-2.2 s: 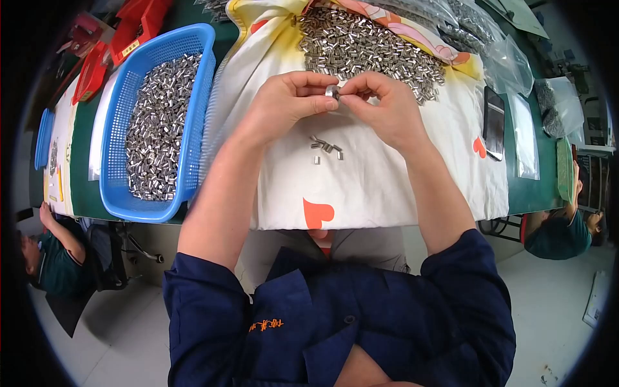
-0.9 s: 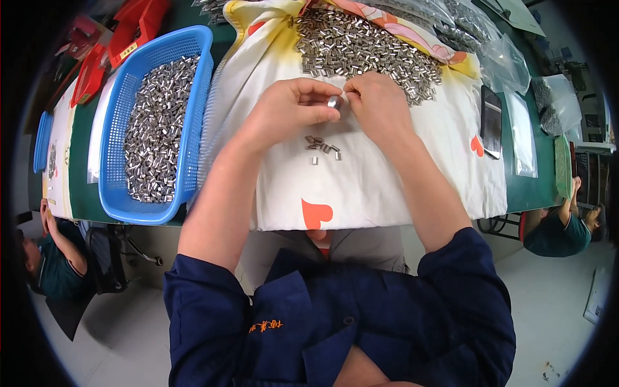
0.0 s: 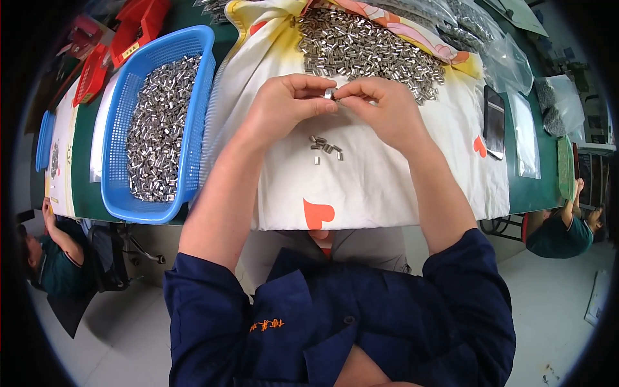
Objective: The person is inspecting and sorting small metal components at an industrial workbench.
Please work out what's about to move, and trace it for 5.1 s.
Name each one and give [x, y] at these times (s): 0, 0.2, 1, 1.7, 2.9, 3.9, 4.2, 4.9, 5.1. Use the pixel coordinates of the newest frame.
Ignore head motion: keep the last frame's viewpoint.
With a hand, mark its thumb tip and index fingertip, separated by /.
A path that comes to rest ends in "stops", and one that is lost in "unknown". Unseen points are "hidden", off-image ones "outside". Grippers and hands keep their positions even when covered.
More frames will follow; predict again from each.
round metal ring gauge: [330, 94] [337, 103] [330, 92] [340, 113] [329, 94] [327, 91] [328, 93] [340, 116] [339, 110]
left hand: [331, 104]/[332, 87] [337, 115]/[338, 99] [329, 101]/[331, 84] [339, 125]/[342, 108] [330, 102]/[331, 85] [327, 100]/[328, 83] [327, 101]/[327, 84] [336, 129]/[342, 109] [335, 122]/[341, 103]
right hand: [347, 100]/[345, 94] [354, 91]/[353, 85] [347, 100]/[343, 92] [360, 83]/[359, 78] [343, 100]/[344, 95] [343, 98]/[342, 93] [343, 99]/[344, 98] [364, 83]/[367, 81] [354, 81]/[360, 81]

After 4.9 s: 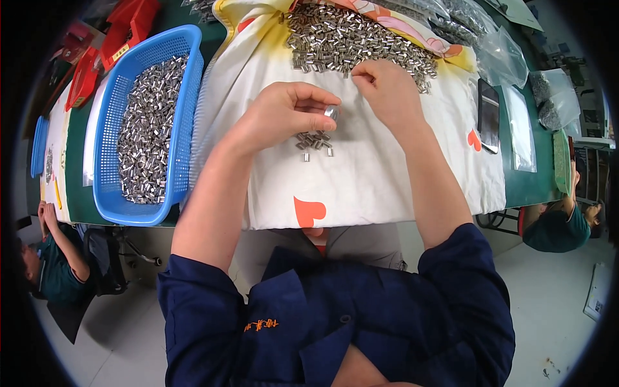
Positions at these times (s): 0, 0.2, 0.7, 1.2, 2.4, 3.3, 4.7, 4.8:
round metal ring gauge: [331, 112] [330, 106] [321, 91] [320, 88] [316, 85] [310, 85] [334, 139] [335, 143]
left hand: [326, 125]/[333, 105] [326, 118]/[331, 99] [322, 99]/[322, 81] [320, 96]/[321, 79] [314, 97]/[316, 74] [312, 98]/[313, 74] [329, 150]/[339, 132] [329, 154]/[340, 135]
right hand: [355, 78]/[358, 76] [345, 77]/[351, 77] [338, 89]/[336, 86] [333, 97]/[333, 92] [342, 81]/[343, 78] [326, 90]/[328, 85] [523, 54]/[526, 51] [512, 49]/[512, 44]

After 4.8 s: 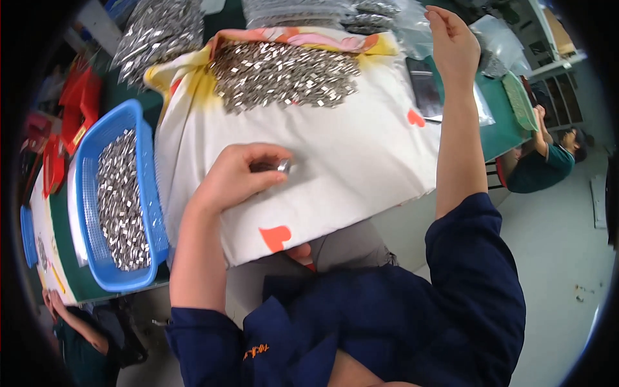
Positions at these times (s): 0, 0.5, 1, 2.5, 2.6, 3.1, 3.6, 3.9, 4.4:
round metal ring gauge: [284, 167] [271, 145] [260, 120] [246, 132] [252, 130] [287, 162] [292, 166] [285, 157] [254, 124]
left hand: [282, 179]/[287, 159] [269, 155]/[273, 133] [262, 128]/[260, 110] [247, 139]/[246, 122] [251, 139]/[250, 123] [285, 173]/[288, 154] [285, 181]/[294, 161] [278, 169]/[288, 149] [252, 132]/[251, 112]
right hand: [425, 18]/[425, 12] [290, 106]/[291, 105] [294, 107]/[297, 105] [260, 125]/[261, 121] [263, 115]/[263, 112] [274, 106]/[271, 101] [261, 109]/[252, 104] [272, 86]/[268, 81] [273, 110]/[272, 108]

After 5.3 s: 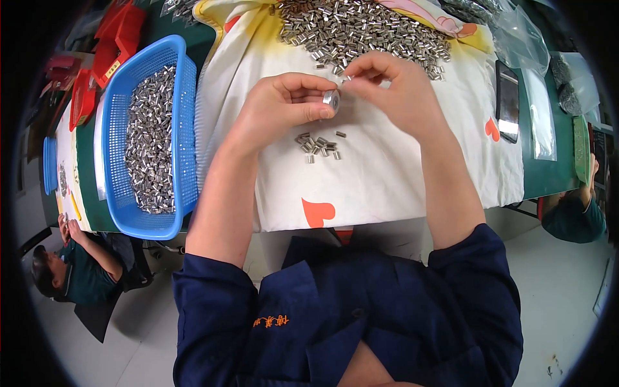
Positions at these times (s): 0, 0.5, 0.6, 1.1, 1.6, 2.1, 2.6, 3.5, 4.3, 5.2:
round metal ring gauge: [332, 100] [327, 86] [324, 85] [327, 88] [330, 92] [326, 86] [324, 88] [324, 83] [325, 87] [334, 104]
small metal sleeve: [345, 79] [336, 80] [329, 85] [332, 90] hidden hidden hidden hidden hidden hidden
left hand: [329, 109]/[330, 86] [324, 96]/[327, 75] [322, 94]/[325, 73] [326, 98]/[326, 77] [329, 99]/[330, 79] [324, 95]/[327, 74] [324, 98]/[324, 77] [323, 92]/[324, 71] [324, 96]/[324, 76] [332, 117]/[336, 97]
right hand: [351, 85]/[347, 80] [349, 83]/[346, 81] [345, 88]/[341, 84] [346, 90]/[344, 84] [357, 83]/[356, 80] [345, 87]/[341, 82] [343, 94]/[342, 87] [341, 90]/[340, 83] [343, 92]/[342, 89] [346, 71]/[351, 68]

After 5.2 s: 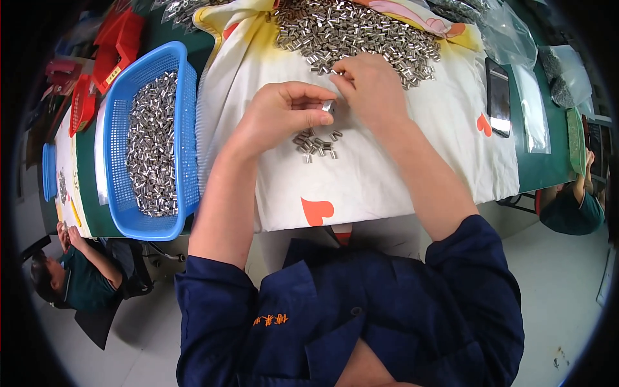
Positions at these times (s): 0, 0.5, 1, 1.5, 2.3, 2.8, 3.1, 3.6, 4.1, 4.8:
round metal ring gauge: [329, 106] [317, 87] [319, 87] [328, 106] [322, 93] [317, 88] [318, 89] [324, 97] [319, 92] [317, 91]
small metal sleeve: hidden hidden hidden [344, 76] [343, 88] [327, 86] [324, 93] hidden hidden hidden
left hand: [327, 118]/[331, 99] [314, 95]/[315, 75] [316, 98]/[318, 77] [325, 114]/[329, 95] [320, 102]/[321, 84] [314, 96]/[317, 77] [316, 97]/[318, 78] [321, 106]/[324, 88] [318, 101]/[320, 83] [315, 98]/[318, 81]
right hand: [339, 75]/[344, 72] [336, 91]/[335, 89] [334, 92]/[337, 90] [348, 79]/[350, 73] [355, 86]/[348, 80] [340, 92]/[339, 86] [337, 97]/[337, 93] [337, 97]/[336, 90] [344, 79]/[344, 80] [334, 95]/[334, 88]

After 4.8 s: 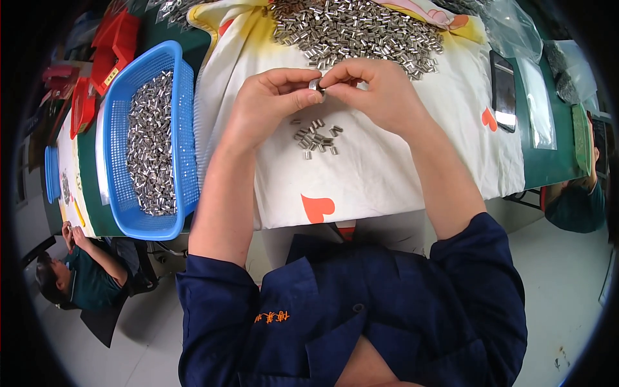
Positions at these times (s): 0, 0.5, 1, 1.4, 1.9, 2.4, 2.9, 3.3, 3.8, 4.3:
round metal ring gauge: [315, 86] [327, 102] [316, 88] [309, 80] [310, 81] [313, 85] [310, 80] [311, 83] [318, 89] [312, 79]
left hand: [313, 93]/[316, 75] [325, 113]/[330, 96] [314, 93]/[317, 75] [306, 87]/[309, 67] [309, 90]/[311, 71] [314, 91]/[314, 75] [308, 88]/[310, 69] [310, 91]/[311, 72] [315, 99]/[319, 80] [309, 88]/[310, 68]
right hand: [333, 89]/[332, 82] [334, 65]/[331, 62] [339, 69]/[340, 67] [327, 84]/[324, 78] [326, 88]/[326, 81] [330, 73]/[324, 69] [328, 81]/[323, 76] [327, 85]/[328, 79] [328, 71]/[324, 66] [329, 84]/[324, 78]

